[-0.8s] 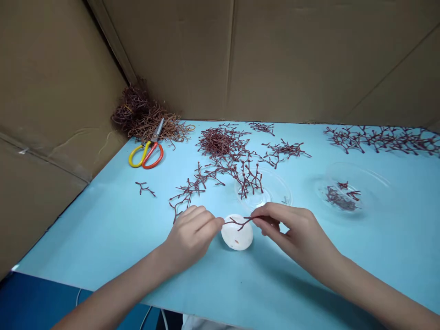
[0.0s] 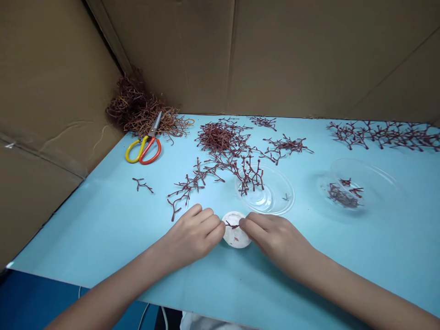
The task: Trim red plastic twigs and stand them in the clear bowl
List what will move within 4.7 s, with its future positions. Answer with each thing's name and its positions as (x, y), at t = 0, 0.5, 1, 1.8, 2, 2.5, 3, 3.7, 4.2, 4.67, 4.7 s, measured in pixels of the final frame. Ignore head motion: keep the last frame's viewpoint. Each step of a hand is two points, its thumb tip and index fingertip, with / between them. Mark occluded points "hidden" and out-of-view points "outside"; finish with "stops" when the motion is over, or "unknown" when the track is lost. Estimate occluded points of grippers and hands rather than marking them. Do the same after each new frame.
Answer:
red plastic twig: (234, 225) (236, 223) (228, 221) (230, 219) (238, 219) (239, 227) (236, 227) (247, 225) (242, 226) stops
left hand: (218, 224)/(217, 231) (214, 214)/(219, 222) (209, 209)/(211, 212) (208, 210)/(209, 216) (213, 216)/(216, 223) (219, 218)/(223, 225) (223, 223)/(223, 229) (219, 216)/(223, 223) (220, 218)/(225, 216) (212, 219)/(230, 222) (212, 218)/(230, 221)
right hand: (249, 222)/(247, 235) (260, 224)/(250, 223) (245, 225)/(248, 235) (248, 224)/(252, 235) (261, 224)/(257, 229) (261, 231)/(256, 236) (252, 229)/(252, 237) (271, 230)/(266, 238) (261, 230)/(259, 238) (255, 227)/(254, 238) (255, 227)/(253, 237)

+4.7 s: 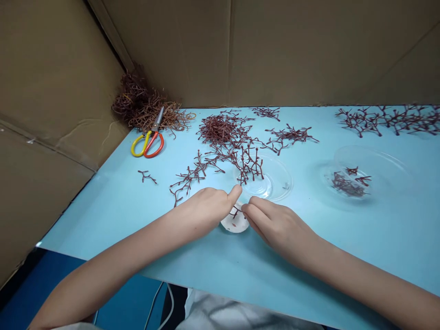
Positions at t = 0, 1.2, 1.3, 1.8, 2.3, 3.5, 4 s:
red plastic twig: (238, 211) (235, 208) (235, 207) (265, 184) (268, 165) (262, 166) hidden
left hand: (210, 205)/(228, 208) (214, 200)/(222, 200) (216, 199)/(219, 197) (233, 170)/(235, 178) (244, 157)/(247, 166) (254, 153)/(254, 162) (235, 153)/(235, 153)
right hand: (250, 211)/(250, 222) (249, 210)/(246, 217) (255, 208)/(249, 215) (302, 197)/(291, 188) (314, 200)/(301, 190) (310, 203)/(295, 193) (310, 204)/(296, 196)

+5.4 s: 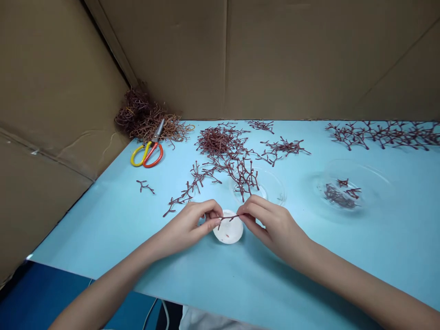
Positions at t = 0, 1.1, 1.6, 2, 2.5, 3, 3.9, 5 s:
red plastic twig: (229, 218) (219, 219) (218, 221) (220, 214) (224, 215) (226, 221) (224, 218) (229, 225)
left hand: (220, 219)/(220, 223) (207, 217)/(206, 226) (207, 220)/(203, 230) (205, 213)/(208, 222) (209, 210)/(212, 214) (213, 221)/(215, 227) (211, 222)/(215, 224) (214, 216)/(224, 212)
right hand: (243, 212)/(238, 219) (233, 224)/(232, 234) (229, 224)/(231, 235) (236, 222)/(236, 228) (239, 218)/(238, 226) (236, 219)/(235, 225) (240, 215)/(236, 219) (246, 222)/(242, 232)

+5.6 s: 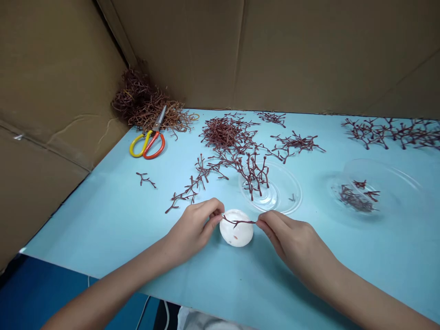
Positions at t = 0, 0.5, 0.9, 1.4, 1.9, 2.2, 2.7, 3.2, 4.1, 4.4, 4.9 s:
red plastic twig: (239, 222) (243, 226) (246, 231) (260, 228) (255, 227) stops
left hand: (219, 214)/(224, 219) (222, 215)/(231, 205) (225, 217)/(237, 210) (235, 219)/(235, 231) (233, 226)/(233, 236) (229, 228)/(235, 238) (233, 229)/(234, 239) (231, 230)/(235, 239) (226, 228)/(232, 238) (235, 224)/(235, 241) (228, 225)/(229, 236)
right hand: (260, 221)/(263, 232) (261, 229)/(267, 243) (266, 229)/(273, 245) (284, 227)/(287, 245) (273, 224)/(276, 237) (268, 221)/(272, 234) (266, 219)/(269, 234) (266, 219)/(271, 234) (264, 219)/(268, 235) (262, 219)/(267, 237) (268, 219)/(273, 234)

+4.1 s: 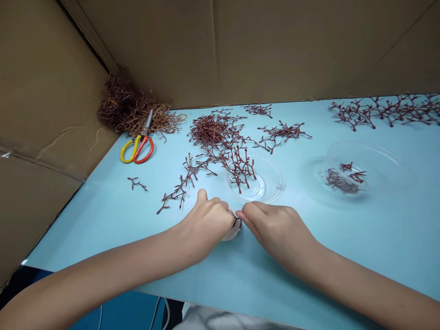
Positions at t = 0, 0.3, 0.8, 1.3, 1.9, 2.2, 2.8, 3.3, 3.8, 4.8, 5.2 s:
red plastic twig: (237, 220) (238, 221) (237, 218) (251, 207) (247, 179) (243, 179) hidden hidden hidden hidden hidden
small clear plastic bowl: (255, 180) (255, 180) (255, 180) (255, 180) (255, 180) (255, 180) (255, 180) (255, 180) (261, 171) (270, 167) (270, 167)
left hand: (213, 222)/(219, 231) (221, 216)/(220, 233) (215, 218)/(216, 229) (225, 190)/(224, 206) (216, 167)/(227, 181) (220, 165)/(223, 178) (217, 164)/(215, 167) (180, 195)/(174, 205) (171, 184)/(162, 195) (176, 205)/(170, 202) (186, 222)/(187, 225)
right hand: (240, 208)/(251, 224) (239, 209)/(250, 226) (244, 208)/(255, 223) (274, 211)/(268, 226) (319, 218)/(295, 213) (317, 219)/(295, 213) (317, 217)/(297, 212) (299, 199)/(284, 190) (270, 187)/(274, 197) unknown

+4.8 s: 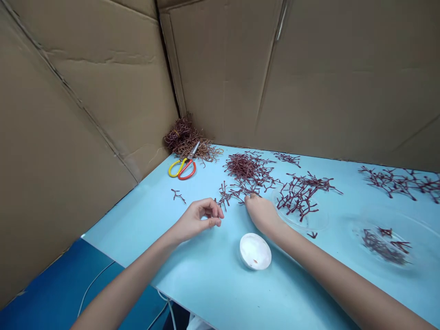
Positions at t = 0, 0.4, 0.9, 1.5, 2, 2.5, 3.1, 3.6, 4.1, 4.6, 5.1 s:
left hand: (228, 219)/(216, 217) (241, 232)/(239, 236) (296, 248)/(305, 256) (314, 241)/(327, 255) (300, 237)/(306, 252) (310, 240)/(320, 255) (319, 255)/(339, 264) (353, 247)/(361, 231) (364, 268)/(328, 270) (365, 269)/(334, 277) (356, 262)/(335, 273)

